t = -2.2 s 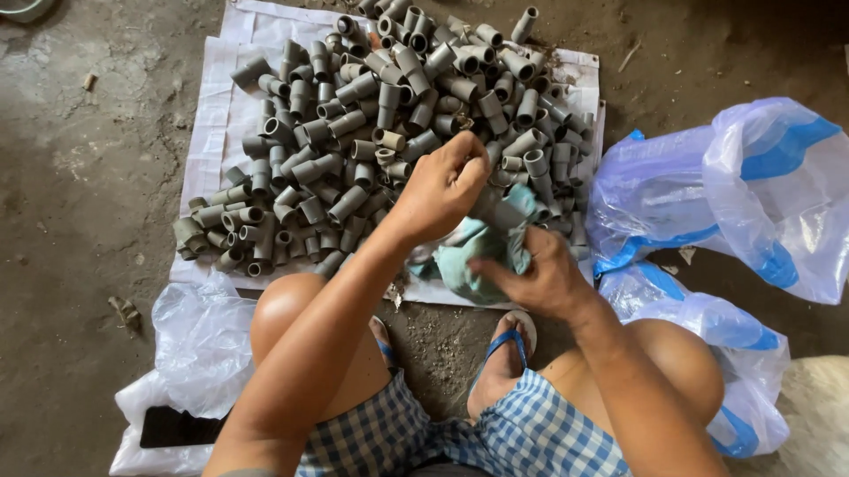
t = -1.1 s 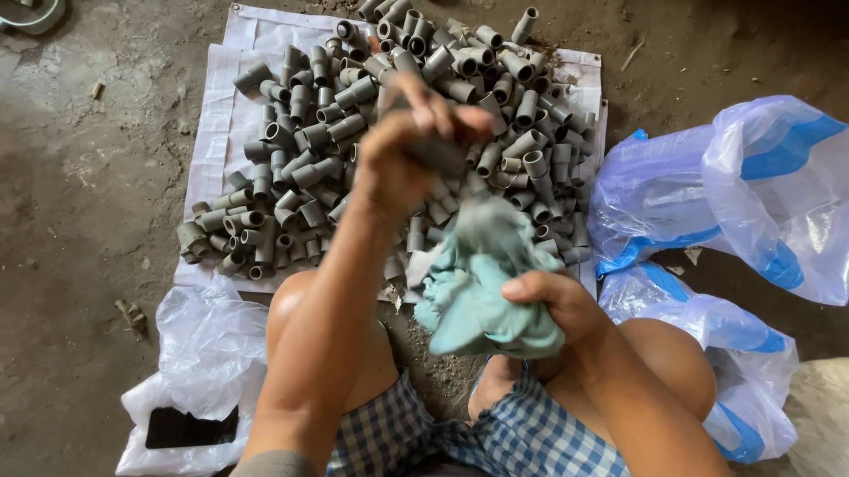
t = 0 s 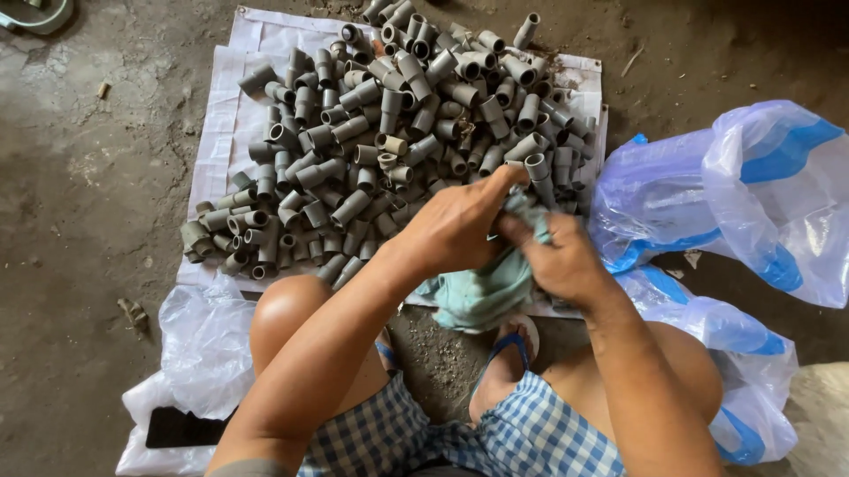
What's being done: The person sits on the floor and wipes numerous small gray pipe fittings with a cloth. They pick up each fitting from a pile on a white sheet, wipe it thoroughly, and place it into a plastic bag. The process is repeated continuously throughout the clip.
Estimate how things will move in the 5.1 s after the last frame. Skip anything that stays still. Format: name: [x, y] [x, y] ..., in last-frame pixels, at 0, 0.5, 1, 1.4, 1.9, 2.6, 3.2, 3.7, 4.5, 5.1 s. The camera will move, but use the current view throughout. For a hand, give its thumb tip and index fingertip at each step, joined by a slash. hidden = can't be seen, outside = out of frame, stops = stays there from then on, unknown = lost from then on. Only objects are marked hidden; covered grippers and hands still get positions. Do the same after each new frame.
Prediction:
teal cloth rag: [486, 281] [479, 254] [485, 251] [533, 200] [530, 263] [537, 230] [529, 290] [496, 266] [513, 252] [523, 262]
gray pipe reducer fitting: [501, 223] [495, 197] [483, 167] [491, 146] [532, 176] [517, 149] [512, 181] [508, 155] [474, 107] [543, 176]
left hand: [503, 243]/[520, 182] [474, 142]/[484, 178] [498, 122]/[495, 124] [510, 84]/[523, 122] [590, 159]/[580, 167] [479, 96]/[505, 129] [546, 189]/[564, 183] [525, 160]/[523, 139] [507, 120]/[487, 90] [549, 194]/[542, 158]
right hand: [484, 223]/[508, 264] [485, 225]/[514, 250] [478, 213]/[495, 239] [546, 191]/[550, 150] [563, 137]/[545, 155] [522, 219]/[519, 185] [564, 267]/[497, 197] [500, 232]/[520, 233] [543, 260]/[513, 255] [555, 171]/[532, 189]

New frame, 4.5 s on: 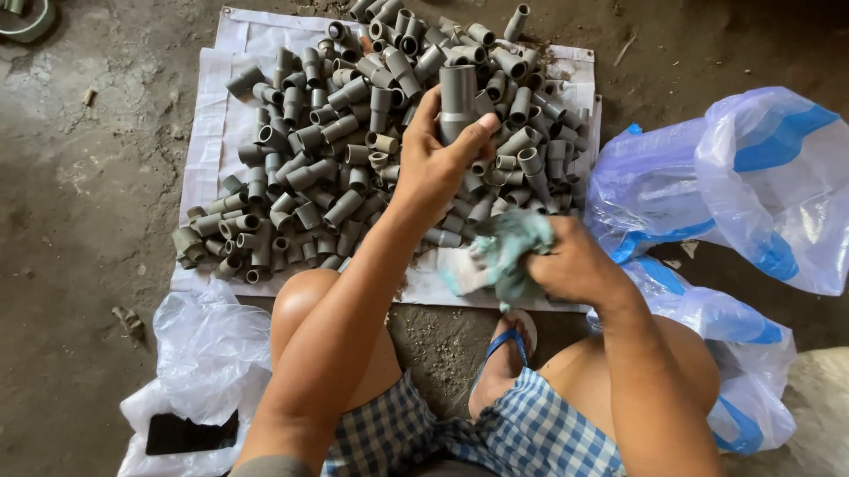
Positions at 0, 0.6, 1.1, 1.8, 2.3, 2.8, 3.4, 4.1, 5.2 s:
teal cloth rag: [504, 252] [513, 263] [560, 225] [636, 256] [663, 277] [601, 289] [638, 313] [653, 283] [568, 273]
gray pipe reducer fitting: [459, 106] [531, 175] [540, 194] [799, 195] hidden hidden hidden hidden hidden
translucent blue plastic bag: [719, 183] [719, 183] [719, 183] [719, 183] [719, 183] [719, 183] [720, 198] [729, 180] [682, 189]
left hand: [492, 120]/[473, 89] [538, 194]/[530, 157] [535, 190]/[544, 167] [530, 236]/[542, 212] [511, 247]/[516, 222] [489, 233]/[485, 227] [473, 237]/[464, 219] [472, 233]/[456, 227] [426, 161]/[431, 159]
right hand: [535, 259]/[505, 255] [543, 170]/[521, 188] [529, 221]/[577, 195] [807, 231]/[772, 201] outside/[816, 215] [612, 274]/[613, 291] [726, 276]/[801, 250] [750, 230]/[760, 215] [587, 249]/[577, 233]

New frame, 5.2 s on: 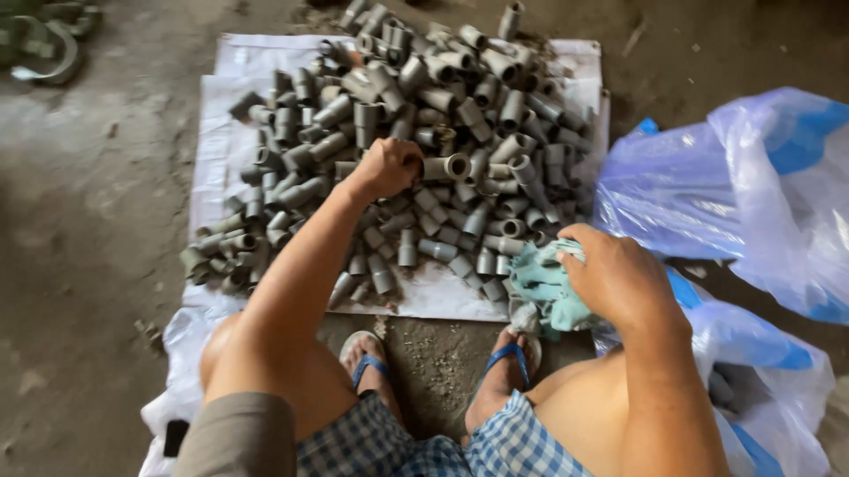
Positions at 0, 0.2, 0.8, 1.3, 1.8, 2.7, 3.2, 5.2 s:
teal cloth rag: [550, 282] [534, 292] [561, 296] [551, 301] [564, 284] [579, 266] [574, 254] hidden
beige-gray elbow pipe fitting: [447, 167] [365, 170] [221, 292] [215, 256] [212, 254] [204, 249] stops
left hand: [416, 166]/[422, 164] [333, 180]/[338, 182] [221, 316]/[235, 319] [238, 278]/[229, 265] [211, 210]/[215, 199] [444, 261]/[457, 246] [420, 136]/[402, 127] [305, 254]/[282, 245]
right hand: [568, 257]/[562, 239] [545, 259]/[543, 238] [587, 262]/[592, 253] [578, 268]/[587, 258] [611, 245]/[601, 232] [618, 225]/[639, 254] [616, 187]/[598, 228] unknown

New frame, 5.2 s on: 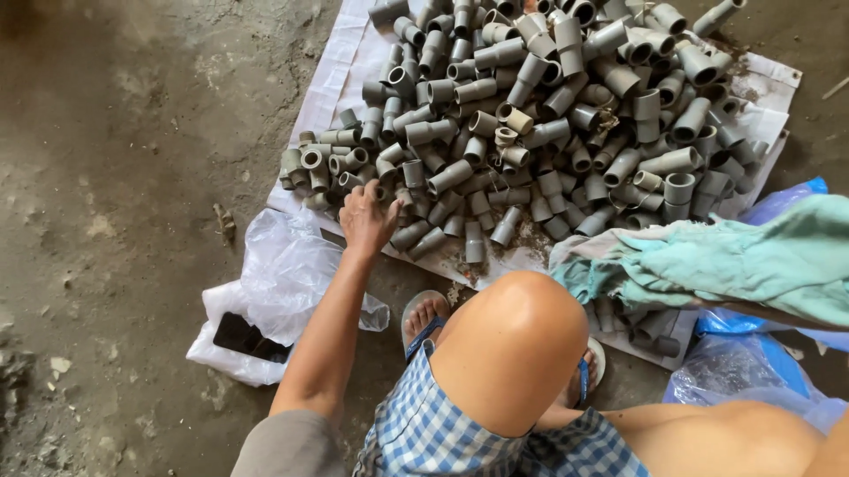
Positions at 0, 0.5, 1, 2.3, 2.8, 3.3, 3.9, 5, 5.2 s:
teal cloth rag: hidden [741, 248] [809, 257] [799, 241] [634, 312] [620, 310] [612, 288] [607, 279] [708, 286]
gray pipe reducer fitting: hidden [774, 213] hidden [684, 166] [697, 215] [674, 200] [674, 191] [622, 144] [658, 172]
left hand: [400, 204]/[378, 186] [819, 187]/[752, 173] [833, 235]/[770, 216] [651, 96]/[649, 144] [675, 135]/[690, 167] [731, 131]/[731, 104] [736, 138]/[742, 69] [691, 84]/[665, 92] [676, 85]/[695, 114]

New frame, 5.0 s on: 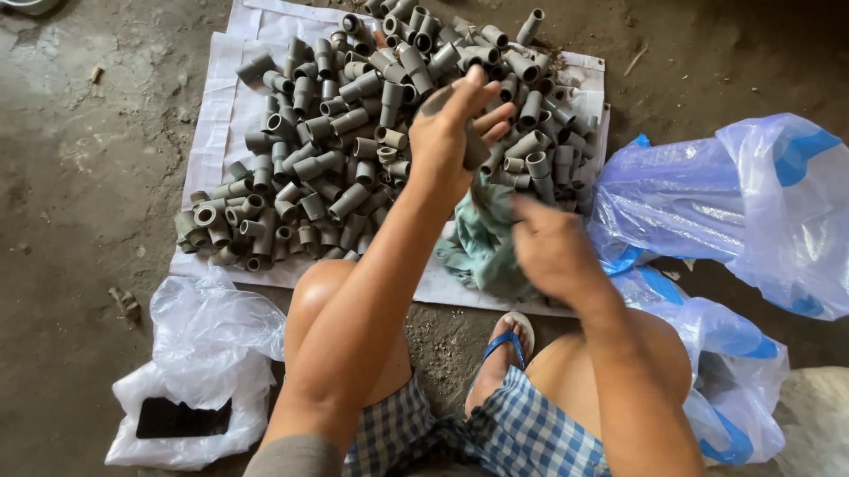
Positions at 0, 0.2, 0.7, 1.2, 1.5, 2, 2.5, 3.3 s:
teal cloth rag: [484, 241] [537, 218] [520, 222] [550, 213] [529, 216] [531, 220] [538, 219] [531, 223]
gray pipe reducer fitting: [460, 130] [491, 145] [503, 150] [515, 155] [523, 145] [520, 161] [518, 167] [520, 170]
left hand: [484, 72]/[481, 85] [471, 75]/[507, 96] [519, 112]/[538, 89] [485, 102]/[527, 97] [503, 113]/[528, 108] [504, 130]/[525, 140] [503, 117]/[533, 131] [502, 135]/[527, 143]
right hand: [526, 224]/[502, 206] [577, 186]/[555, 140] [524, 183]/[533, 164] [615, 136]/[580, 139] [528, 166]/[557, 138] [516, 182]/[539, 167] [524, 182]/[540, 152] [515, 204]/[536, 163]

